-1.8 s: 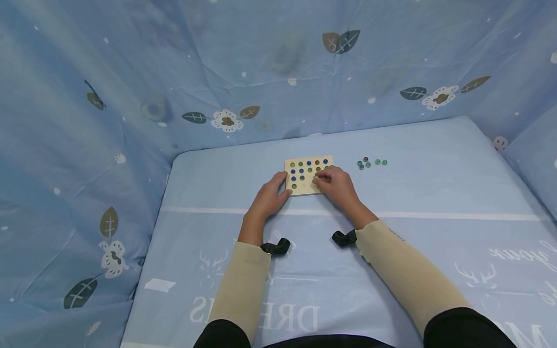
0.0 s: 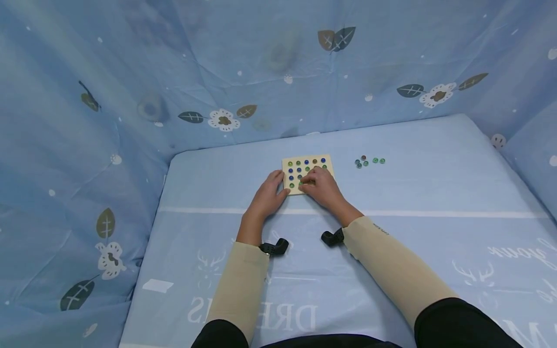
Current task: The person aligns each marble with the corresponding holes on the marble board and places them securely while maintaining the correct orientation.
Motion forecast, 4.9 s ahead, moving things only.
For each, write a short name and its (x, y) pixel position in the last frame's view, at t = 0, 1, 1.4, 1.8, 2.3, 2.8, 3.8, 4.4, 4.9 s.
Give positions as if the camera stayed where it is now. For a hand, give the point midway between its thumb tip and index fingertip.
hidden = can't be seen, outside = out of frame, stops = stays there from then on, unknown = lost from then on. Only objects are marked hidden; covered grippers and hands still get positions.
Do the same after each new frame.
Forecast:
right hand: (297, 185) (297, 185) (297, 184) (297, 185) (297, 185) (297, 184) (307, 178) (351, 160) (376, 157)

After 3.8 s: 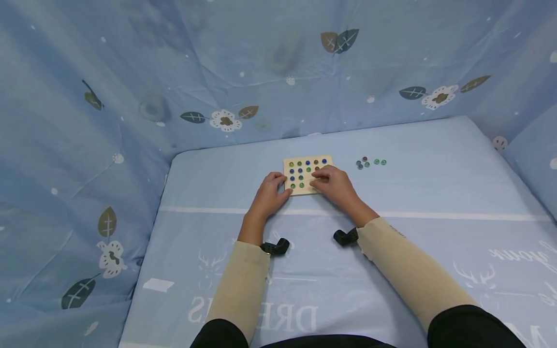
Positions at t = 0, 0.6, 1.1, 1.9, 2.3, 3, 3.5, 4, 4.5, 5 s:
right hand: (309, 179) (352, 161) (378, 159) (381, 162) stops

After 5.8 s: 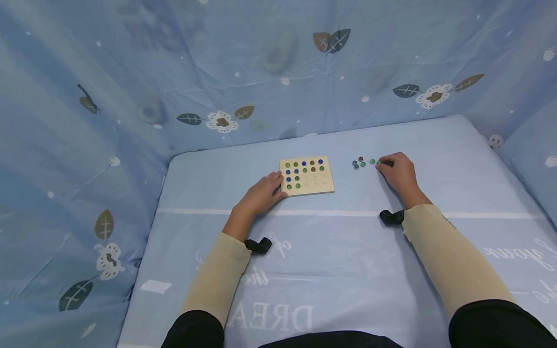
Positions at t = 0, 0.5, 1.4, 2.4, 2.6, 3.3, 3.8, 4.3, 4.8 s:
green glass marble: (379, 162) (379, 162) (373, 156) (323, 167) (316, 169) (310, 175) (306, 176) stops
right hand: (378, 163) (378, 163) (371, 157) (320, 168) (314, 170) (306, 175) stops

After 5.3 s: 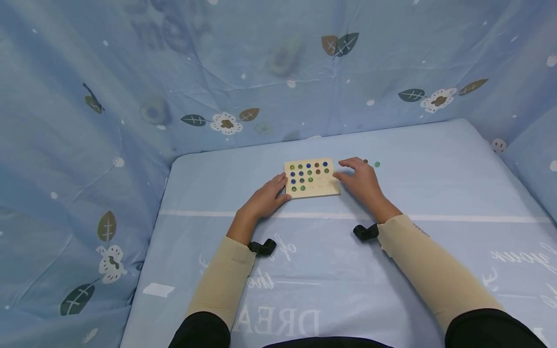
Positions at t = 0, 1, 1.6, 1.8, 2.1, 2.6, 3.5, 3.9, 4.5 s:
green glass marble: (377, 164) (377, 164) (377, 164) (376, 164) (377, 164) (377, 162) (356, 158) (335, 168) (317, 178)
right hand: (334, 168) (377, 162) (376, 164) (375, 165) (375, 165) (376, 163) (354, 160) (334, 168) (314, 180)

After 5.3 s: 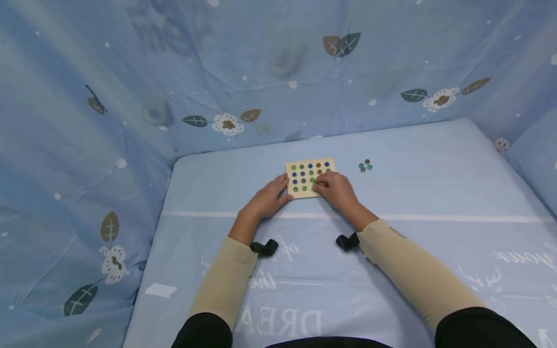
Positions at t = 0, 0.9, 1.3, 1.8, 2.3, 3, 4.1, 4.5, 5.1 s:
right hand: (311, 186) (310, 188) (310, 188) (311, 187) (313, 184) (332, 174) (366, 166) stops

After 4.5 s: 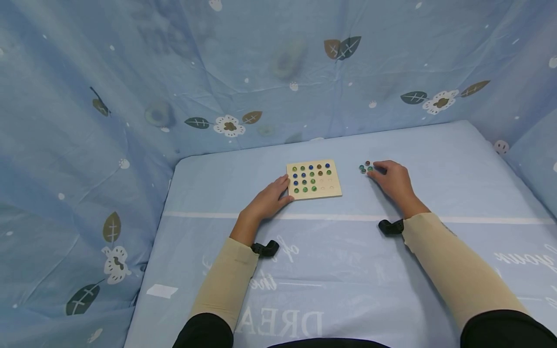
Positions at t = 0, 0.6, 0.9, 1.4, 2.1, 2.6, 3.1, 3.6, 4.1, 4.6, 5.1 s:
teal glass marble: (370, 168) (369, 169) (368, 169) (369, 169) (369, 169) (369, 169) (369, 170) (370, 169) (364, 167) (348, 169) (332, 174)
right hand: (369, 169) (368, 169) (368, 171) (367, 170) (367, 172) (368, 172) (368, 172) (368, 171) (363, 167) (346, 170) (330, 175)

